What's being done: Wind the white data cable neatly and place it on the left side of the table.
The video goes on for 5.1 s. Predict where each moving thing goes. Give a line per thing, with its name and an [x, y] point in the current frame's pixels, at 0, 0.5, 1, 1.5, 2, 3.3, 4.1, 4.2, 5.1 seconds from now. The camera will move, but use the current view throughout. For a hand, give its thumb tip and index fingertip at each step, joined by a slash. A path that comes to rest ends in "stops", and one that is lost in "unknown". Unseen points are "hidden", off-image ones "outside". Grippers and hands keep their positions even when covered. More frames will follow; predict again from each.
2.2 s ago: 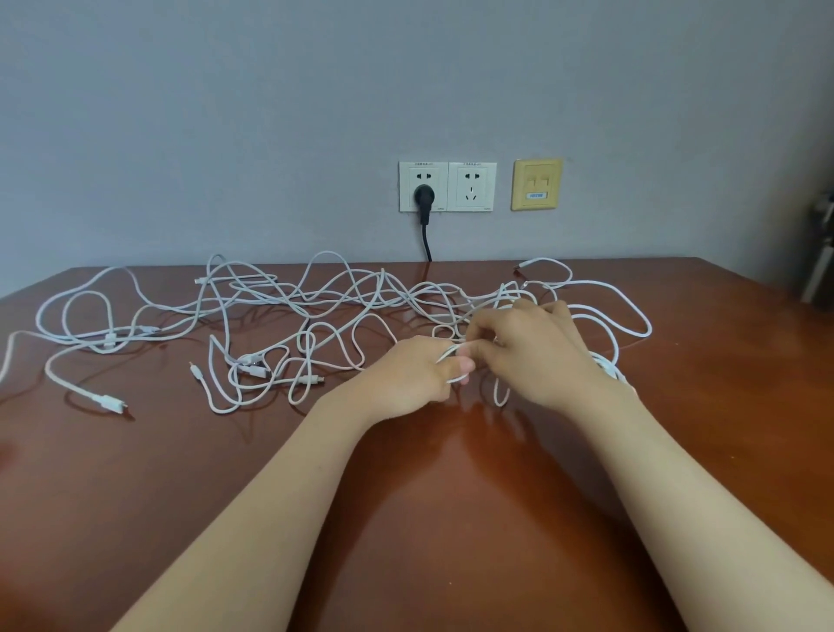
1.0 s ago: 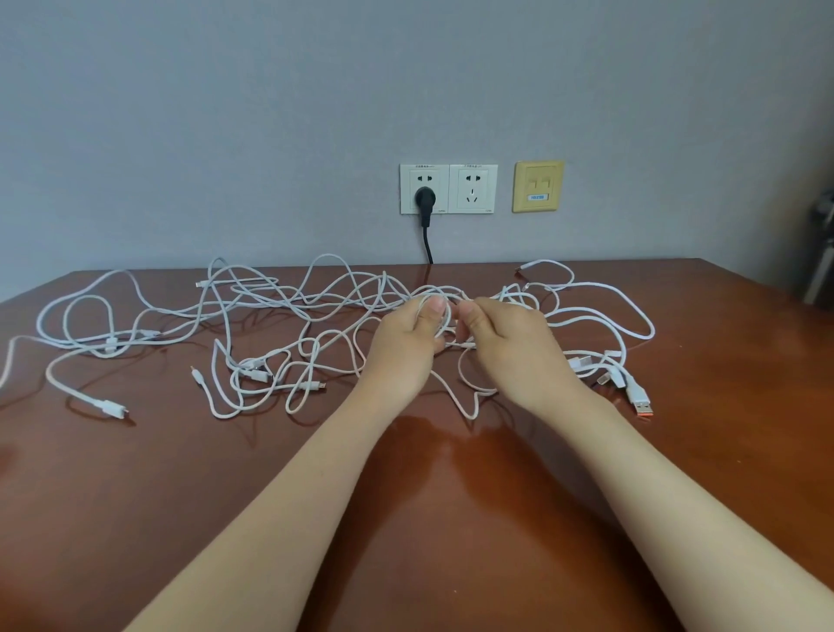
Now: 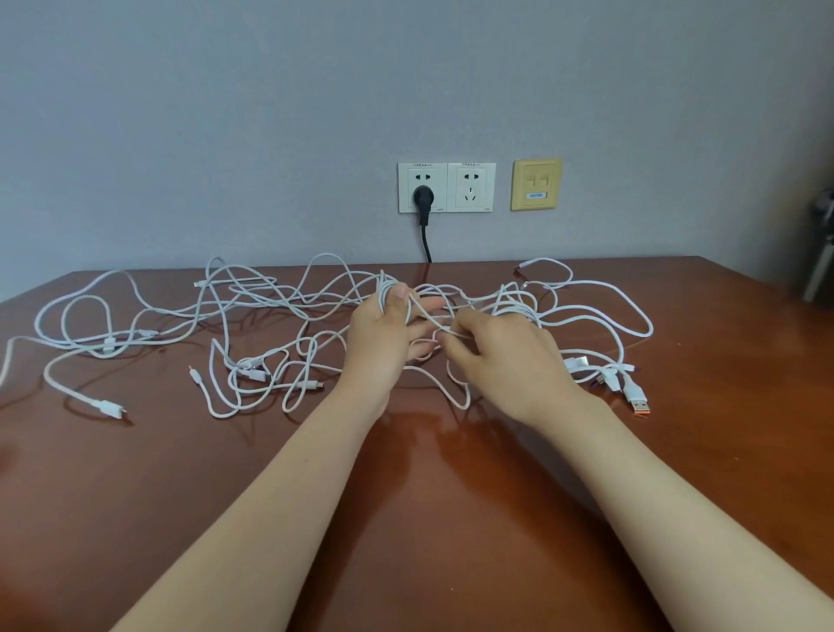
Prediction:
white USB data cable: [401, 317] [371, 336] [372, 342] [420, 368] [456, 355] [422, 344] [445, 368] [450, 368] [450, 376]
left hand: [398, 280]/[421, 296] [343, 274]/[360, 282] [358, 276]/[373, 290] [414, 264]/[446, 331] [480, 332]/[477, 366] [442, 293]/[438, 348] [483, 399]/[492, 377] [484, 399]/[483, 392] [478, 360]/[501, 398]
right hand: [435, 322]/[457, 338] [428, 330]/[478, 352] [435, 336]/[442, 349] [407, 352]/[449, 330] [461, 312]/[473, 320] [431, 340]/[431, 361] [430, 329]/[455, 360] [431, 320]/[463, 369] [460, 297]/[493, 350]

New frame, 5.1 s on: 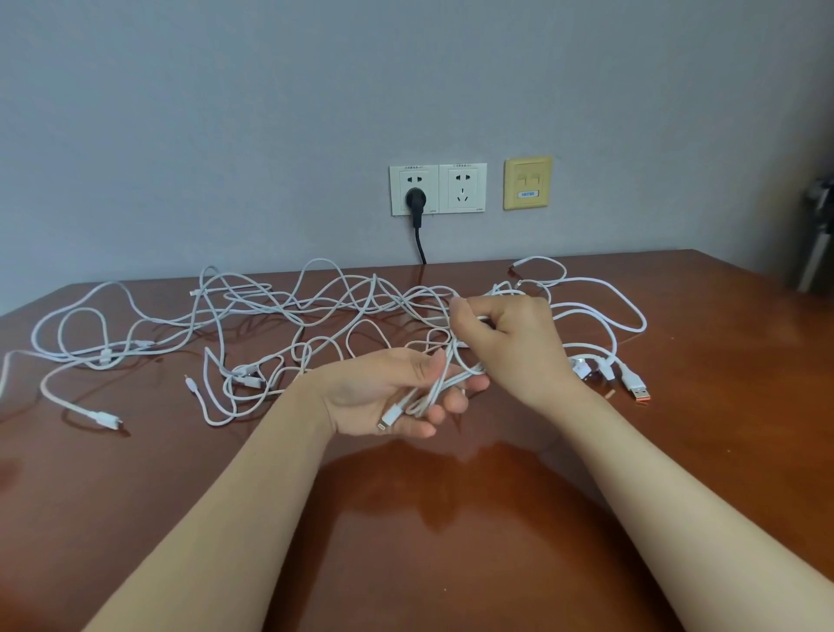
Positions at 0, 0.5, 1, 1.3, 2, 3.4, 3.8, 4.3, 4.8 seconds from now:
white USB data cable: [440, 378] [472, 362] [479, 352] [488, 337] [516, 338] [461, 303] [453, 303] [423, 306] [422, 314]
left hand: [465, 361]/[491, 398] [480, 328]/[492, 371] [471, 351]/[482, 376] [480, 334]/[463, 370] [506, 342]/[526, 378] [458, 299]/[475, 331] [444, 301]/[444, 334] [407, 291]/[419, 321] [412, 313]/[415, 316]
right hand: [449, 298]/[482, 350] [472, 296]/[494, 347] [474, 295]/[511, 345] [491, 281]/[520, 331] [469, 326]/[472, 325] [482, 299]/[465, 291] [444, 327]/[454, 365] [419, 326]/[438, 343] [413, 350]/[421, 354]

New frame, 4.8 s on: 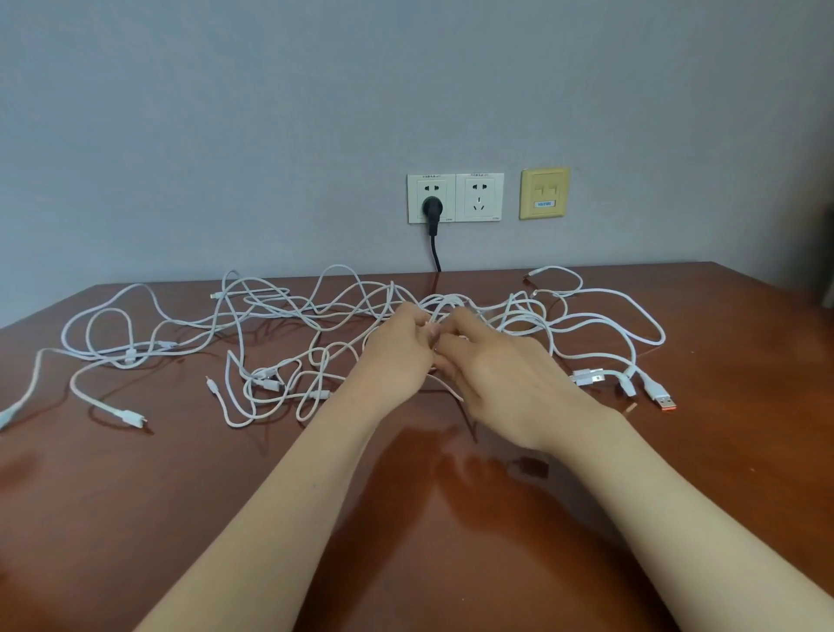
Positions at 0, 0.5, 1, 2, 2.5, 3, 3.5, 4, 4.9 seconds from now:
white USB data cable: [440, 323] [473, 332] [484, 335] [472, 314] [450, 318] [482, 329] [513, 339] [454, 308] [484, 328]
left hand: [430, 321]/[433, 325] [462, 326]/[464, 336] [479, 332]/[477, 357] [447, 303]/[460, 310] [431, 315]/[450, 306] [473, 325]/[479, 323] [496, 332]/[492, 339] [432, 298]/[449, 295] [474, 323]/[490, 313]
right hand: [431, 358]/[439, 362] [481, 303]/[475, 329] [486, 303]/[484, 320] [468, 318]/[467, 344] [444, 323]/[441, 329] [493, 290]/[490, 319] [505, 324]/[502, 337] [460, 318]/[466, 336] [489, 299]/[482, 313]

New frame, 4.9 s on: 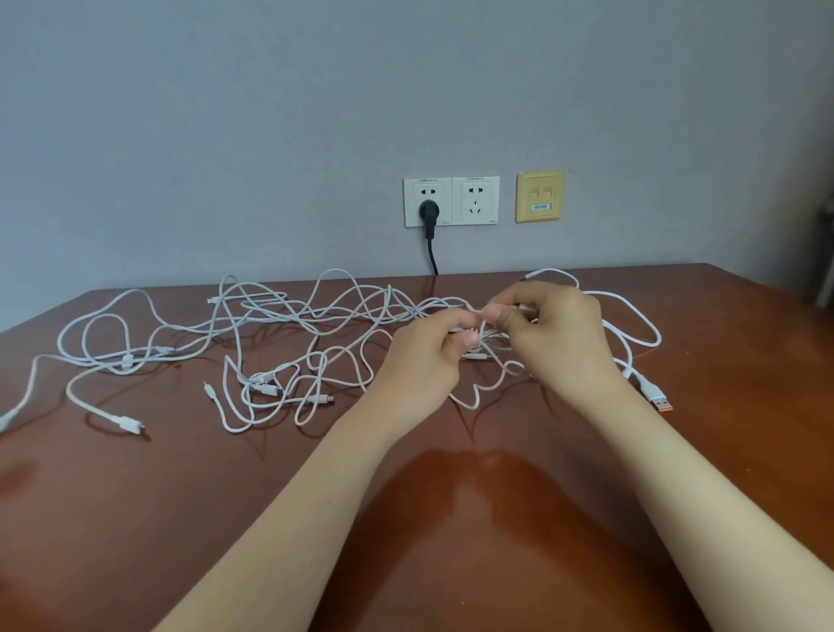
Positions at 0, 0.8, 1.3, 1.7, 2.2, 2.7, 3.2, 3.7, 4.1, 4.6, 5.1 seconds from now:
white USB data cable: [481, 331] [496, 331] [444, 308] [451, 306] [463, 314] [464, 362] [468, 363] [473, 361] [484, 354] [461, 352] [474, 339]
left hand: [471, 326]/[486, 315] [509, 328]/[508, 316] [435, 298]/[438, 300] [431, 307]/[441, 311] [447, 301]/[445, 326] [461, 336]/[462, 312] [457, 329]/[459, 324] [452, 323]/[457, 313] [465, 317]/[461, 305] [449, 311]/[454, 299] [447, 299]/[455, 282]
right hand: [486, 303]/[479, 316] [493, 326]/[490, 320] [450, 315]/[454, 318] [455, 308]/[444, 316] [469, 300]/[460, 321] [463, 330]/[472, 352] [459, 336]/[483, 354] [461, 320]/[481, 350] [456, 312]/[509, 323] [452, 325]/[455, 312] [465, 324]/[470, 324]

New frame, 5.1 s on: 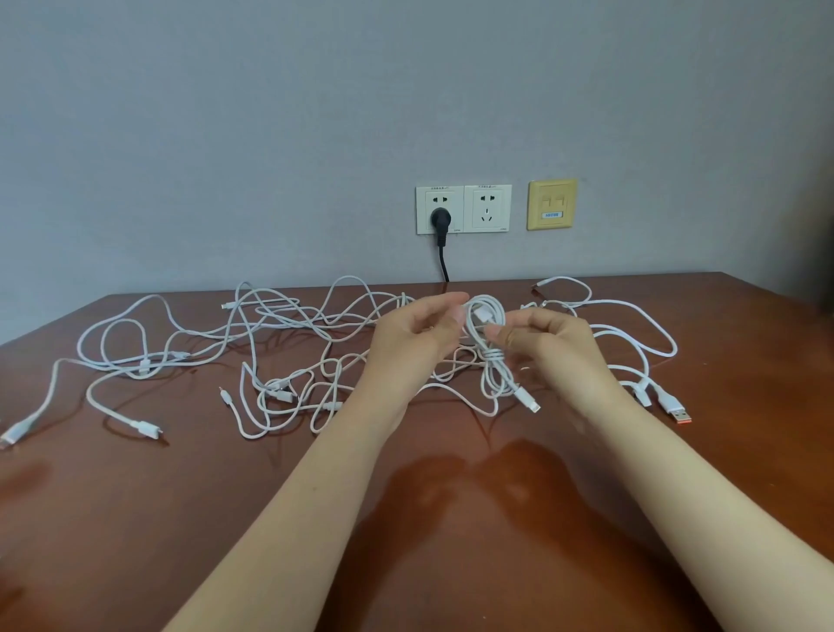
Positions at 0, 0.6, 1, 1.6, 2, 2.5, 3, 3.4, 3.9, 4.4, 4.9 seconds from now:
white USB data cable: [491, 348] [482, 356] [472, 367] [452, 361] [427, 377] [252, 392] [48, 466] outside stops
white data cable with slim plugs: [301, 395] [301, 395] [301, 395] [301, 395] [301, 395] [301, 395] [301, 395] [301, 395] [301, 395] [320, 406] [396, 411]
left hand: [464, 307]/[472, 291] [476, 316]/[477, 299] [464, 327]/[465, 311] [444, 358]/[452, 336] [419, 387]/[428, 363] [239, 390]/[258, 365] [9, 476]/[51, 448] outside/[13, 493] [34, 441]/[101, 447] [292, 442]/[302, 414] [369, 412]/[364, 411]
right hand: [482, 333]/[487, 333] [467, 332]/[474, 333] [452, 353]/[459, 344] [463, 362]/[461, 359] [436, 376]/[434, 373] [258, 403]/[254, 406] [46, 477]/[27, 476] [36, 505]/outside [192, 440]/[185, 413] [305, 453]/[316, 457] [408, 480]/[440, 489]

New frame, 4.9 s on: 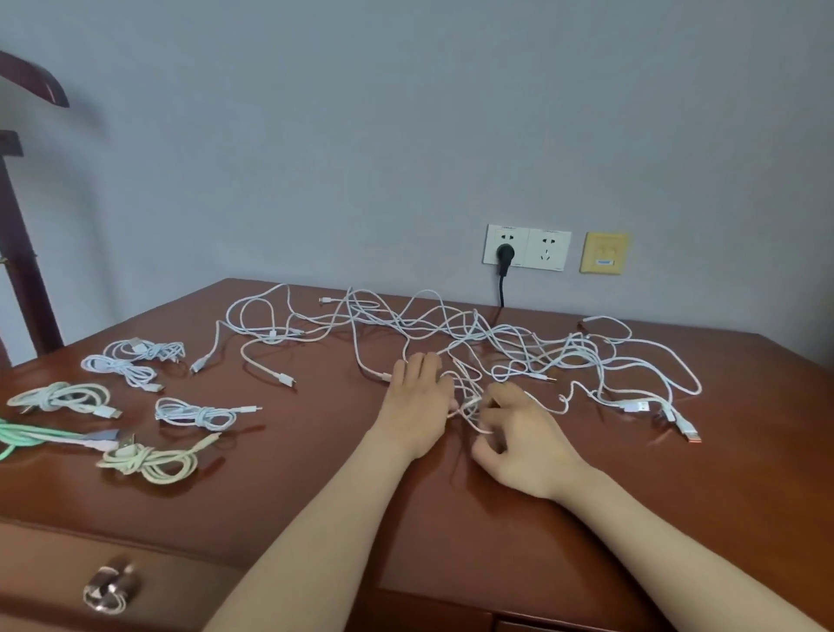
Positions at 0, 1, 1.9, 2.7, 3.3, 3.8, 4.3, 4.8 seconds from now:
white data cable with slim plugs: [469, 394] [494, 394] [507, 388] [517, 380] [515, 408] [496, 394] stops
left hand: [452, 389]/[442, 391] [465, 343]/[462, 346] [534, 363]/[524, 371] [501, 343]/[501, 331] [500, 341]/[532, 354] [473, 337]/[482, 346] [487, 339]/[503, 356] [469, 335]/[487, 343]
right hand: [480, 437]/[501, 449] [499, 367]/[507, 381] [530, 355]/[528, 344] [560, 338]/[556, 326] [505, 375]/[512, 374] [508, 371]/[513, 393] [500, 371]/[494, 383] [499, 386]/[492, 374]

